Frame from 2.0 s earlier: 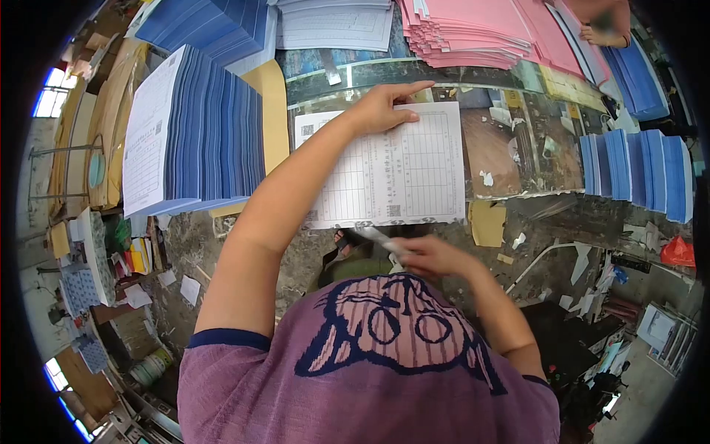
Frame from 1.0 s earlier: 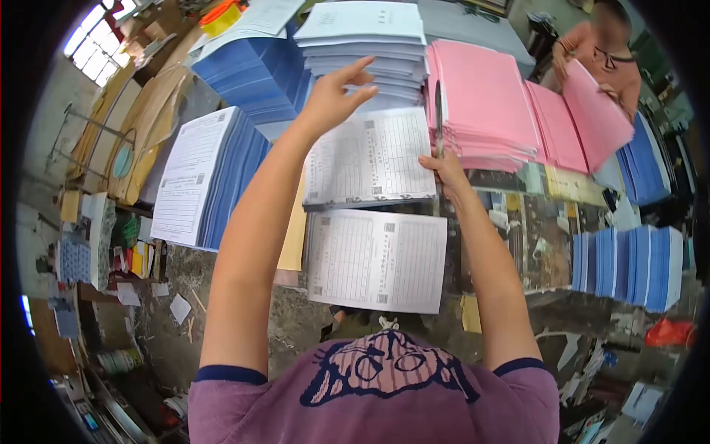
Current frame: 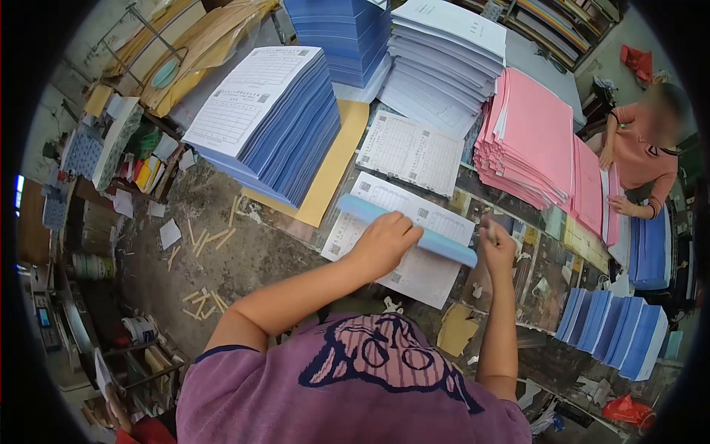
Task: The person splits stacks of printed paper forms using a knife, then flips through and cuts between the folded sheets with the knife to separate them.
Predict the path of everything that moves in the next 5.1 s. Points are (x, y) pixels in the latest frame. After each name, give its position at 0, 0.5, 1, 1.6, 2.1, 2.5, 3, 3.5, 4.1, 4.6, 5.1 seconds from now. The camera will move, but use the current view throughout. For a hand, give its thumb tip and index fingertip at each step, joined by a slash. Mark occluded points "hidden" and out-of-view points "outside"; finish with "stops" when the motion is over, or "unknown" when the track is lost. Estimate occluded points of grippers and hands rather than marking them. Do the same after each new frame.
long knife with pale handle: (488, 222) (456, 213) (474, 233) (463, 195) (456, 207) (441, 221) (449, 204) (447, 208) (450, 197) (465, 189) (468, 227)
pad of multicolor printed forms: (397, 240) (407, 229) (422, 226) (415, 227) (417, 227) (409, 231) (420, 221) (411, 223) (418, 226) (419, 225) (428, 224)
left hand: (406, 241)/(413, 231) (400, 246)/(412, 234) (407, 237)/(418, 224) (406, 250)/(415, 236) (404, 251)/(412, 237) (403, 263)/(410, 251) (407, 256)/(413, 243) unknown
right hand: (483, 232)/(485, 220) (469, 237)/(471, 218) (471, 237)/(470, 222) (471, 219)/(474, 212) (470, 232)/(473, 215) (466, 240)/(472, 217) (472, 227)/(476, 208) (469, 231)/(472, 212) (469, 226)/(472, 221) (471, 216)/(474, 214) (477, 237)/(475, 229)

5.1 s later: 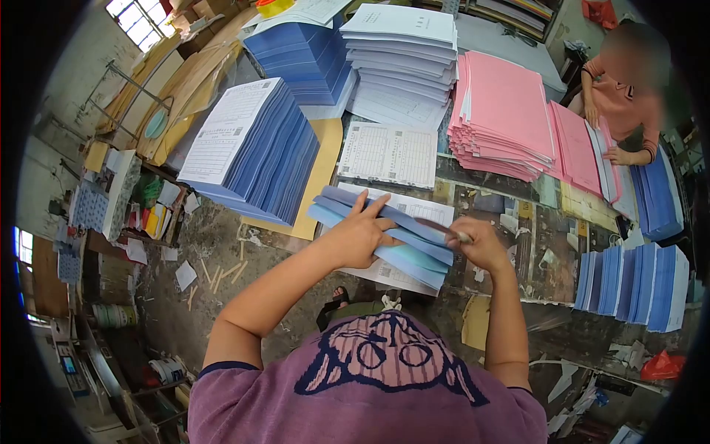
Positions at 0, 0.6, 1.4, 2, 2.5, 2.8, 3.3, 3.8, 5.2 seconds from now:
long knife with pale handle: (442, 229) (421, 214) (420, 208) (461, 218) (471, 225) (455, 285) (350, 264) (458, 256) (405, 273)
pad of multicolor printed forms: (384, 238) (378, 246) (378, 242) (382, 242) (382, 230) (385, 225) (398, 229) (391, 227) (396, 225)
left hand: (371, 252)/(389, 244) (371, 281)/(373, 278) unknown
right hand: (452, 237)/(449, 228) (448, 230)/(448, 210) (447, 228)/(445, 213) (447, 252)/(443, 228) (482, 249)/(477, 243) (472, 300)/(461, 295) (362, 286)/(355, 286) (479, 277)/(470, 266) (419, 296)/(409, 288)

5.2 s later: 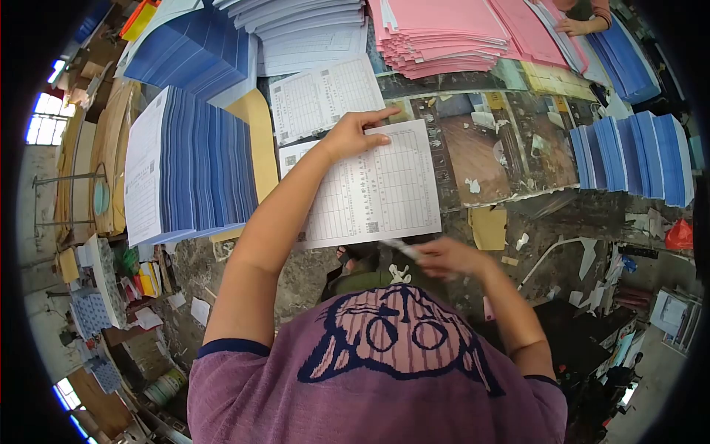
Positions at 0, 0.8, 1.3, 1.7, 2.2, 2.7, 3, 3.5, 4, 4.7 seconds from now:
long knife with pale handle: (397, 246) (416, 232) (462, 199) (462, 158) (476, 125) (428, 166) (438, 128) (451, 150) (425, 173) (395, 171)
pad of multicolor printed forms: (366, 185) (359, 215) (359, 215) (358, 205) stops
thin batch of printed forms: hidden (331, 137) (314, 111) (312, 125) stops
left hand: (386, 141)/(396, 112) (338, 67)/(326, 82) (318, 59)/(313, 63) (343, 162)/(340, 159) (342, 209)/(339, 202) (357, 246)/(348, 222) (379, 227)/(367, 201) (356, 192)/(345, 184) (357, 259)/(353, 248) (358, 256)/(352, 238)
right hand: (423, 265)/(408, 260) (461, 260)/(443, 242) (492, 231)/(478, 214) (487, 206)/(473, 188) (459, 178)/(452, 159) (424, 173)/(419, 160) (442, 172)/(439, 162) (452, 187)/(447, 177) (434, 184)/(427, 167) (425, 178)/(416, 158)

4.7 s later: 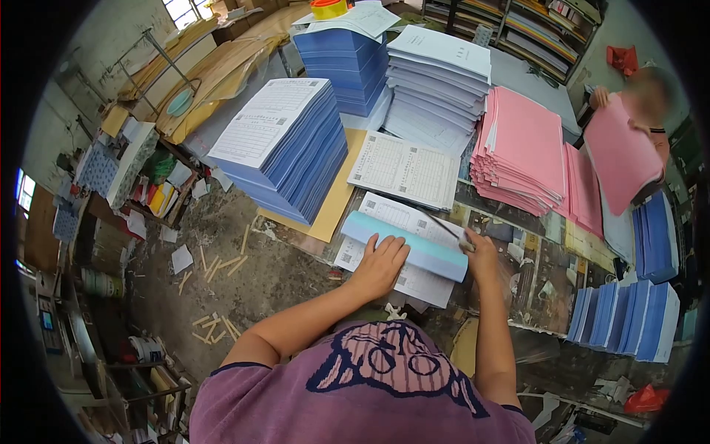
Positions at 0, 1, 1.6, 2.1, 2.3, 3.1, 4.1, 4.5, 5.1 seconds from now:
long knife with pale handle: (449, 231) (470, 242) (479, 234) (482, 212) (478, 220) (456, 217) (462, 211) (486, 228) (468, 238)
left hand: (401, 262)/(407, 246) (403, 263)/(407, 255) (402, 259)/(414, 244) (399, 264)/(413, 249) (398, 264)/(414, 250) (398, 256)/(413, 241) (410, 249)/(418, 235) (407, 251)/(414, 241) (400, 269)/(407, 259)
right hand: (466, 247)/(468, 230) (470, 250)/(473, 235) (474, 242)/(477, 230) (475, 239)/(476, 232) (474, 241)/(474, 236) (457, 254)/(462, 249) (474, 232)/(475, 231) (473, 249)/(472, 240) (464, 254)/(465, 237)

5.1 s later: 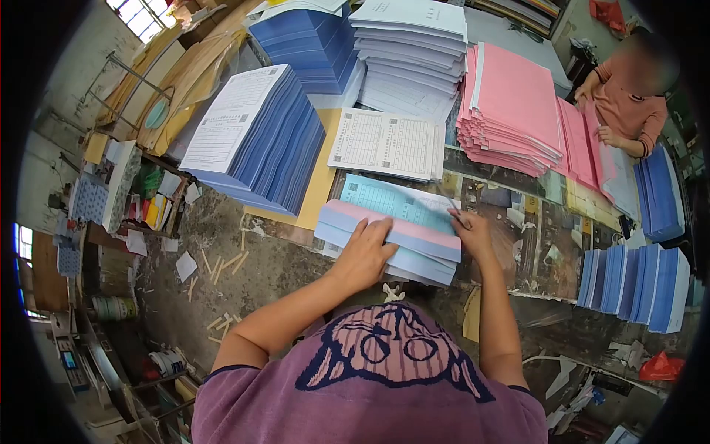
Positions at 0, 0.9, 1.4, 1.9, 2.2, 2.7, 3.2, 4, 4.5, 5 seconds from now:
long knife with pale handle: (456, 211) (425, 216) (429, 226) (437, 215) (463, 189) (464, 186) (462, 196) (465, 218) (434, 205) (453, 217)
left hand: (385, 258)/(390, 247) (382, 259)/(389, 248) (383, 252)/(391, 240) (379, 253)/(389, 240) (381, 256)/(391, 242) (382, 255)/(392, 241) (381, 240)/(399, 234) (378, 247)/(398, 240) (376, 269)/(388, 263) (377, 268)/(389, 260)
right hand: (454, 229)/(452, 210) (455, 227)/(455, 207) (454, 243)/(453, 237) (452, 235)/(456, 233) (457, 216)/(460, 214) (452, 218)/(455, 212) (457, 203)/(460, 200) (462, 226)/(458, 215) (459, 222)/(458, 201) (456, 235)/(451, 223)

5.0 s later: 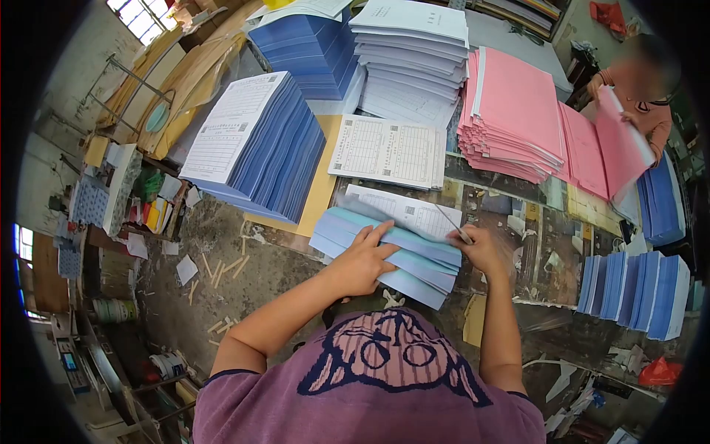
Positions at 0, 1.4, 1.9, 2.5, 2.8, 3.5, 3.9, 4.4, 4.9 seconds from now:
long knife with pale handle: (453, 225) (455, 290) (375, 267) (427, 273) (344, 258) (409, 259) (466, 257) (493, 232) hidden
pad of multicolor printed forms: (387, 244) (396, 219) (417, 217) (407, 212) (415, 212) (420, 210) (423, 214) (447, 213) (450, 212)
left hand: (377, 276)/(389, 268) (430, 205)/(435, 198) (448, 200)/(453, 194) (442, 197)/(446, 191) (448, 193)/(459, 177) (450, 193)/(467, 171) (459, 183)/(470, 169) (471, 170)/(475, 174) (474, 169)/(470, 179)
right hand: (456, 243)/(450, 231) (467, 304)/(458, 295) (415, 288)/(401, 277) (444, 295)/(434, 283) (376, 279)/(364, 270) (424, 285)/(413, 274) (474, 274)/(465, 259) (502, 262)/(498, 251) unknown

